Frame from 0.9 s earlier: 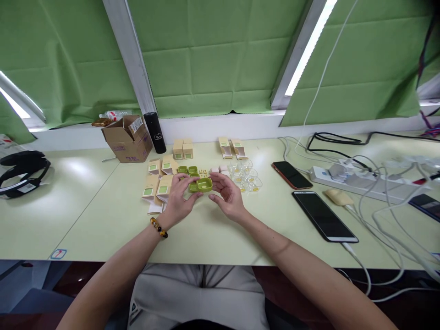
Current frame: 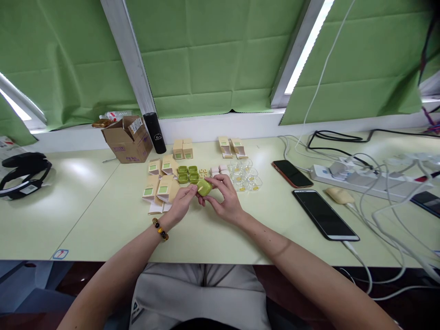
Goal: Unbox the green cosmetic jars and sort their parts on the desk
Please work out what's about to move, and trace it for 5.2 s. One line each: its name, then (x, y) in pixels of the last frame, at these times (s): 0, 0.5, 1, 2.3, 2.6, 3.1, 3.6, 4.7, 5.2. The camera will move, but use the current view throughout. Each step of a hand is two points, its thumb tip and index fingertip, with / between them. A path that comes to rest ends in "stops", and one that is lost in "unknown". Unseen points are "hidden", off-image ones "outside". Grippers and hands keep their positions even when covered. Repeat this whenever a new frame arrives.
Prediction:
left hand: (198, 186)/(200, 204) (201, 189)/(200, 192) (198, 188)/(200, 184) (198, 190)/(199, 174) (200, 193)/(203, 178) (204, 196)/(202, 183) (205, 196)/(207, 186) (206, 196)/(204, 184) (204, 192)/(199, 181)
right hand: (206, 195)/(204, 179) (206, 196)/(206, 178) (206, 194)/(206, 179) (207, 195)/(205, 176) (209, 195)/(211, 175) (211, 193)/(204, 187) (212, 193)/(203, 192) (211, 194)/(207, 197) (212, 196)/(205, 196)

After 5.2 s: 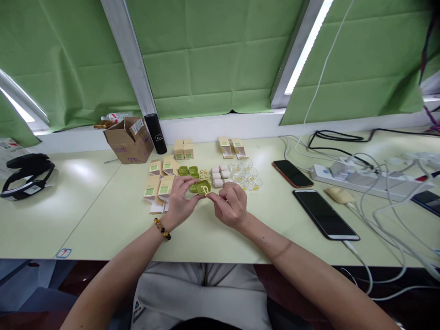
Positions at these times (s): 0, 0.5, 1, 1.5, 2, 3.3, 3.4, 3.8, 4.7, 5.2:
green square jar shell: (203, 187) (185, 178) (185, 180) (187, 171) (180, 169) (185, 186) stops
small yellow plastic clip: (206, 191) (208, 182) (202, 178) (207, 180) stops
opened cream carton with green label: (151, 190) (151, 190) (151, 190) (151, 190) (151, 190) (139, 189) (143, 188) stops
opened cream carton with green label: (165, 188) hidden hidden hidden hidden (153, 189) (153, 190) (162, 190) (164, 190) (173, 191)
left hand: (204, 192)/(200, 181) (188, 183)/(185, 171) (184, 185)/(185, 175) (185, 176)/(184, 170) (177, 171)/(178, 176) (184, 191)/(184, 197) (183, 190)/(184, 193) (155, 186)/(160, 174) (155, 196)/(161, 177) (175, 159)/(180, 150)
right hand: (212, 196)/(206, 196) (213, 180)/(211, 184) (205, 179)/(204, 181) (211, 185)/(209, 188) (207, 204)/(207, 208) stops

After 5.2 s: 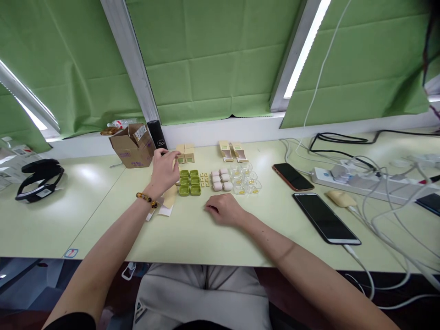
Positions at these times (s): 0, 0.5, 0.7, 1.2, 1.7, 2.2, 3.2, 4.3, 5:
cream carton with green label: (189, 156) (189, 156) (189, 156) (191, 153) (193, 153) (200, 180) (210, 186) (205, 192) (206, 191)
left hand: (176, 163)/(180, 155) (184, 163)/(186, 153) (185, 161)/(186, 149) (188, 161)/(191, 155) (188, 159)/(192, 150) (194, 169)/(187, 170) (196, 191)/(197, 182) (212, 200)/(204, 181) (200, 196)/(201, 184)
right hand: (208, 208)/(209, 211) (209, 207)/(212, 209) (208, 207)/(212, 209) (208, 207)/(212, 209) (208, 207)/(213, 209) (220, 188)/(222, 185) (212, 201)/(217, 179) (208, 205)/(211, 192) (212, 203)/(215, 182)

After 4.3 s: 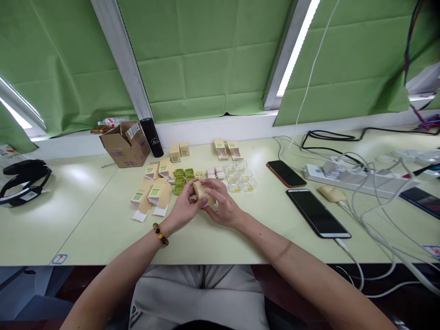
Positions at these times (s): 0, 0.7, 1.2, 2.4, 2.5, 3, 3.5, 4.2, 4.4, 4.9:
left hand: (208, 198)/(199, 180) (195, 195)/(196, 183) (196, 197)/(205, 186) (202, 201)/(201, 183) (202, 200)/(198, 181) (200, 199)/(200, 187) (199, 197)/(197, 176) (193, 195)/(203, 179) (195, 198)/(210, 187) (185, 190)/(197, 174)
right hand: (203, 204)/(206, 190) (208, 202)/(210, 181) (207, 201)/(210, 180) (220, 186)/(225, 172) (225, 181)/(229, 170) (227, 182)/(213, 180) (221, 189)/(206, 184) (215, 191)/(208, 186) (210, 192)/(208, 192) (217, 179)/(221, 183)

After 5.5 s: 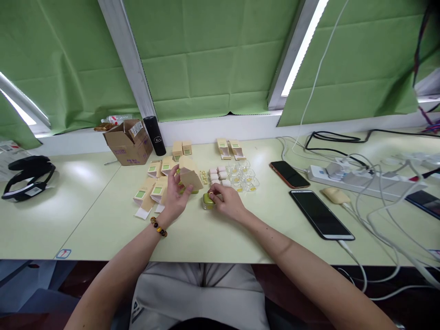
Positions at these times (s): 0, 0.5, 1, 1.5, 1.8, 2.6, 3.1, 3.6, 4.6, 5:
cream carton with green label: (190, 179) (191, 176) (204, 181) (209, 177) (205, 181) (203, 182) (205, 179) (206, 179) (206, 182) (207, 184)
left hand: (191, 185)/(180, 167) (182, 177)/(192, 171) (192, 182)/(197, 173) (200, 193)/(196, 174) (203, 193)/(198, 175) (202, 192)/(197, 177) (202, 195)/(199, 177) (204, 199)/(200, 176) (206, 195)/(201, 177) (196, 189)/(195, 175)
right hand: (211, 195)/(211, 196) (210, 192)/(208, 190) (211, 188)/(205, 187) (214, 183)/(212, 179) (211, 185)/(210, 180) (206, 191)/(206, 181) (210, 185)/(208, 181) (211, 184)/(209, 181) (211, 185)/(206, 185) (213, 181)/(210, 181)

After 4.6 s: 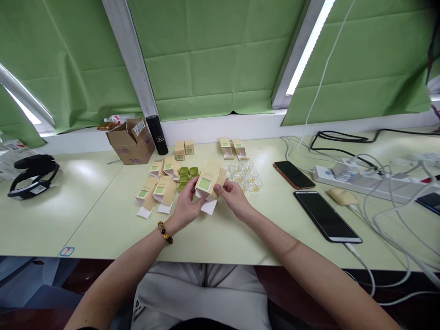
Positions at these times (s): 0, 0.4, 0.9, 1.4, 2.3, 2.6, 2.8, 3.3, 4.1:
cream carton with green label: (209, 182) (210, 184) (215, 176) (194, 173) (217, 169) (211, 169) (203, 147) (211, 150) hidden
left hand: (209, 195)/(204, 177) (199, 189)/(198, 174) (206, 197)/(205, 181) (189, 179)/(197, 178) (206, 188)/(202, 170) (207, 175)/(205, 179) (201, 151)/(197, 156) (210, 146)/(206, 150) unknown
right hand: (214, 185)/(209, 185) (216, 181)/(213, 181) (218, 181)/(216, 181) (214, 198)/(206, 178) (224, 178)/(219, 172) (224, 179)/(218, 173) (232, 178)/(228, 172) (227, 186)/(219, 184) (224, 188)/(217, 186)

